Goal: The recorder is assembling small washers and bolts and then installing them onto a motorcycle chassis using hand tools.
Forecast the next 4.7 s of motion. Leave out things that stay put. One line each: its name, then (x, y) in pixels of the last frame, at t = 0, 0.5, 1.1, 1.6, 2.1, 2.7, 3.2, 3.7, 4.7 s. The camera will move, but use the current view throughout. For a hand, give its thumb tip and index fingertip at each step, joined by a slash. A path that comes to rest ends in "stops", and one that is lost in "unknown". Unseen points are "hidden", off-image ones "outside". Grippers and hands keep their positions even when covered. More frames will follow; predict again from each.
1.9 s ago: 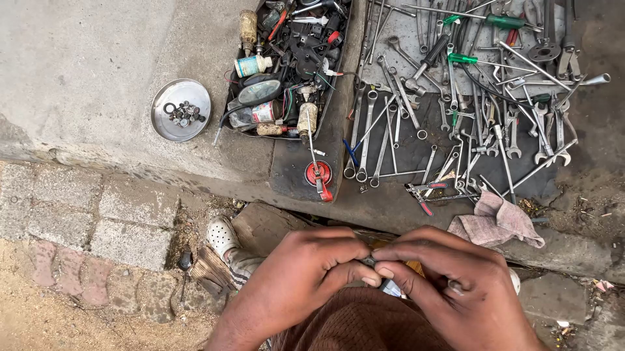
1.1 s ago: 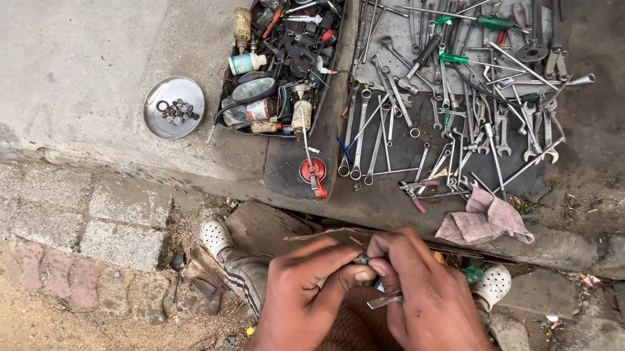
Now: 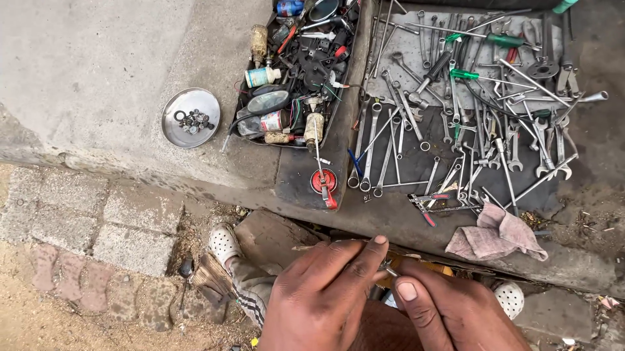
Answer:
small metal fitting: (384, 265) (379, 267) hidden hidden (389, 285) (392, 292) (383, 296) (376, 300) hidden
short flat metal blade: (392, 272) (389, 275) (392, 282) (428, 257) (397, 299) (392, 302) (416, 314) (445, 329) (432, 288)
left hand: (373, 282)/(379, 238) (368, 274)/(376, 248) (374, 287)/(377, 260) (372, 284)/(383, 270) (377, 286)/(386, 268) (371, 297)/(383, 276) (374, 318)/(391, 318) (366, 319)/(373, 298) (341, 283)/(357, 268)
right hand: (407, 280)/(396, 280) (403, 286)/(404, 313) (405, 297)/(402, 316) (439, 277)/(444, 285) (414, 322)/(405, 298) (406, 315)/(407, 322) (423, 282)/(431, 287) (387, 315)/(378, 305) (391, 295)/(390, 287)

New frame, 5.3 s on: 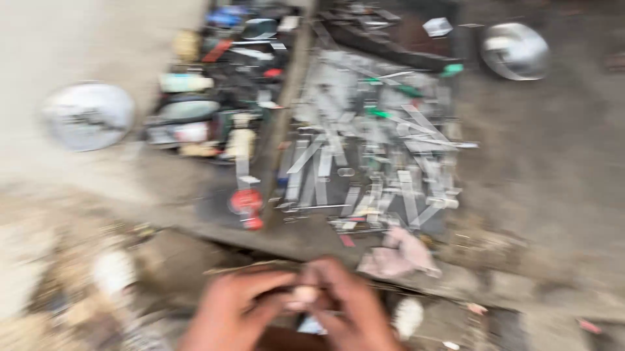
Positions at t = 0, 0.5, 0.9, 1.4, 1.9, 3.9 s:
short flat metal blade: (357, 293) (378, 305) (347, 327) (338, 330) (329, 324) hidden
long screwdriver with green handle and yellow shaft: hidden hidden (364, 264) (364, 264) hidden (370, 139)
left hand: (281, 301)/(294, 277) (285, 299)/(298, 293) (302, 308)/(306, 295) (298, 305)/(300, 288) (293, 304)/(294, 287) (202, 199)/(202, 197)
right hand: (307, 302)/(306, 284) (321, 304)/(314, 274) (327, 309)/(320, 283) (323, 311)/(316, 280) (315, 298)/(311, 282) (370, 179)/(361, 168)

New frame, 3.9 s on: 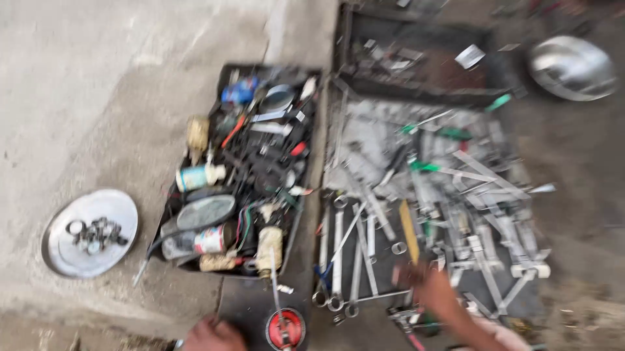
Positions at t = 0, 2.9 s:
left hand: (214, 322)/(214, 319) (124, 147)/(125, 143)

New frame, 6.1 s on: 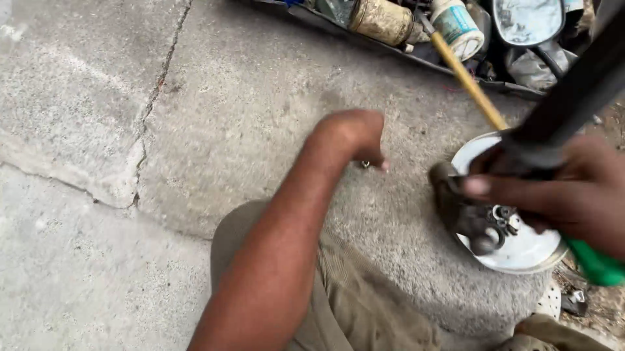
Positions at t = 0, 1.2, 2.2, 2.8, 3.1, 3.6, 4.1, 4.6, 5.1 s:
small metal fitting: (365, 164) (366, 122) (368, 111) (366, 118) stops
long screwdriver with green handle and yellow shaft: (498, 122) (405, 139) (470, 156) (459, 146) (455, 144) (454, 138) (463, 105) (433, 47) (388, 58)
ball-peen hammer with black grip: (532, 151) (400, 187) (377, 192) stops
left hand: (383, 169)/(363, 160) (366, 139)/(377, 116) (358, 114)/(373, 110) (357, 120)/(362, 114) (357, 122)/(363, 114) (357, 120)/(363, 115) (360, 117)/(365, 113) (361, 112)/(364, 111) (359, 106)/(366, 101)
right hand: (482, 191)/(489, 184) (410, 185)/(401, 162) (506, 199)/(489, 167) (492, 181)/(477, 153) (490, 174)/(473, 148) (489, 167)/(472, 142) (501, 119)/(486, 109) (457, 26)/(460, 22) (369, 27)/(403, 30)

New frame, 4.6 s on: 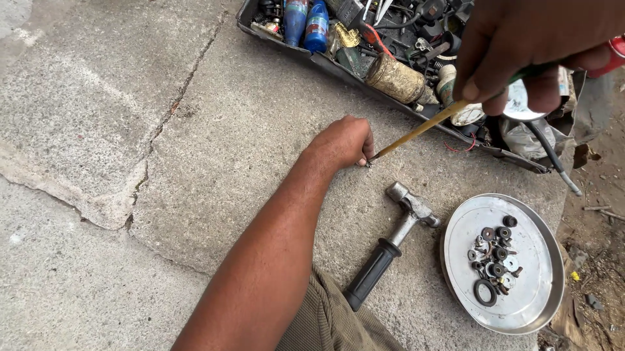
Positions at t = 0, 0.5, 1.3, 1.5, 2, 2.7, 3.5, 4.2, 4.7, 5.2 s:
small metal fitting: (368, 164) (365, 165) hidden hidden hidden hidden hidden (365, 189) hidden hidden
long screwdriver with green handle and yellow shaft: (449, 111) (412, 119) (456, 39) (479, 11) (474, 65) (471, 79) (423, 81) (380, 72) (397, 96) (365, 88)
ball-peen hammer with black grip: (389, 248) (389, 248) (389, 248) (388, 246) (496, 226) hidden outside (467, 252) (383, 268) (385, 276)
left hand: (364, 159)/(368, 159) (364, 154)/(371, 150) (498, 29)/(483, 48) (535, 4)/(499, 49) (524, 64)/(490, 100) (520, 81)/(497, 102) (470, 85)/(440, 115) (440, 63)/(404, 107) (454, 71)/(416, 115) (408, 53)/(387, 87)
right hand: (476, 96)/(476, 92) (396, 88)/(428, 94) (466, 125)/(477, 130) (366, 244)/(400, 248) (465, 241)/(474, 216) outside outside unknown

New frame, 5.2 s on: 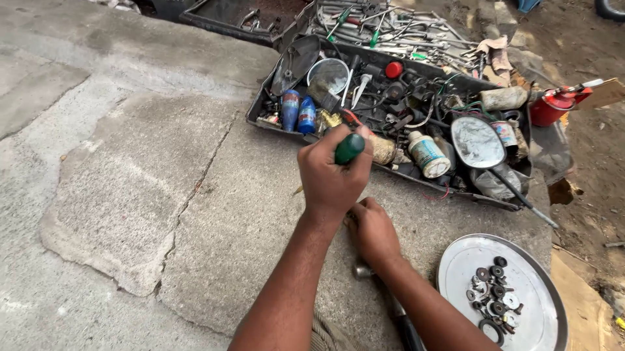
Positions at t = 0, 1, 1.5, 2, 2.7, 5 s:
long screwdriver with green handle and yellow shaft: (344, 153) (312, 143) (325, 141) (358, 155) (373, 163) (437, 218)
left hand: (366, 130)/(358, 151) (339, 118)/(327, 154) (358, 128)/(344, 165) (389, 142)/(371, 178) (404, 151)/(382, 183) (483, 207)/(453, 213)
right hand: (347, 222)/(348, 211) (348, 219)/(350, 206) (351, 219)/(363, 194) (354, 216)/(362, 206) (346, 214)/(355, 205) unknown

